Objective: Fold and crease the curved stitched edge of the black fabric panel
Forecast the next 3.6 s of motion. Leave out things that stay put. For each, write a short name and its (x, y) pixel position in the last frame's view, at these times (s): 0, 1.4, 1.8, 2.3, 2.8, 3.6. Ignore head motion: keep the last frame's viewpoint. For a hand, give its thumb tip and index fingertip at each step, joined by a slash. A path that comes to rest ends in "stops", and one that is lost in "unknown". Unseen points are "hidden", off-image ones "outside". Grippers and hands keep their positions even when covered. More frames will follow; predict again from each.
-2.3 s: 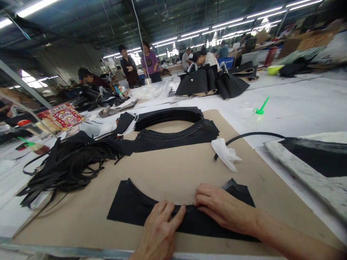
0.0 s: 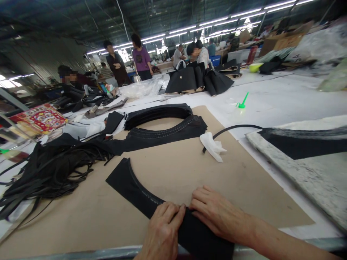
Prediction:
black curved fabric panel with stitched edge: (179, 224) (164, 213) (164, 215) (164, 215) (167, 215) (168, 217)
left hand: (177, 221)/(188, 207) (188, 222)/(203, 209) (191, 224)/(206, 212) (195, 223)/(211, 209) (198, 225)/(216, 207) (205, 220)/(220, 210)
right hand: (195, 212)/(193, 215) (216, 212)/(219, 218) (219, 213)/(215, 214) (227, 212)/(221, 215) (234, 214)/(220, 213) (235, 214)/(221, 211)

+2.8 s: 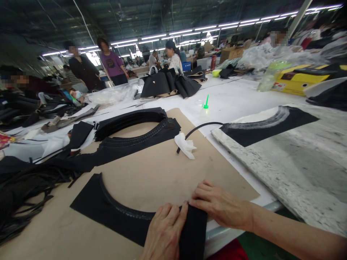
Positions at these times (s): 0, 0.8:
left hand: (172, 226)/(187, 203) (177, 219)/(190, 205)

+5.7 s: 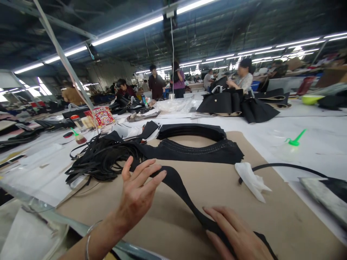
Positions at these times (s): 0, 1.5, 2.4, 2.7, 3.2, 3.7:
black curved fabric panel with stitched edge: (192, 206) outside outside outside outside outside
left hand: (153, 176)/(166, 176) (218, 255)/(212, 257) (193, 247)/(195, 246) (175, 228)/(174, 226) (166, 218)/(169, 217) (168, 214)/(167, 215)
right hand: (215, 230)/(204, 210) (292, 246)/(286, 238) (238, 257)/outside (239, 258)/outside (235, 257)/outside (236, 257)/outside

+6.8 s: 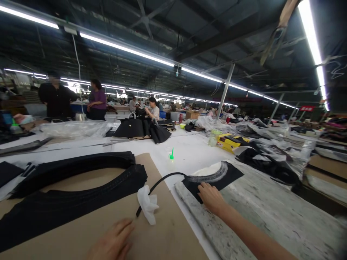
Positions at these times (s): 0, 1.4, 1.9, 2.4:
black curved fabric panel with glued edge: (214, 181) (275, 166) hidden hidden
left hand: (126, 242)/(136, 227) (193, 184)/(197, 181) (194, 189)/(203, 187) (197, 189)/(200, 196)
right hand: (199, 194)/(201, 192) (305, 159)/(296, 160) unknown

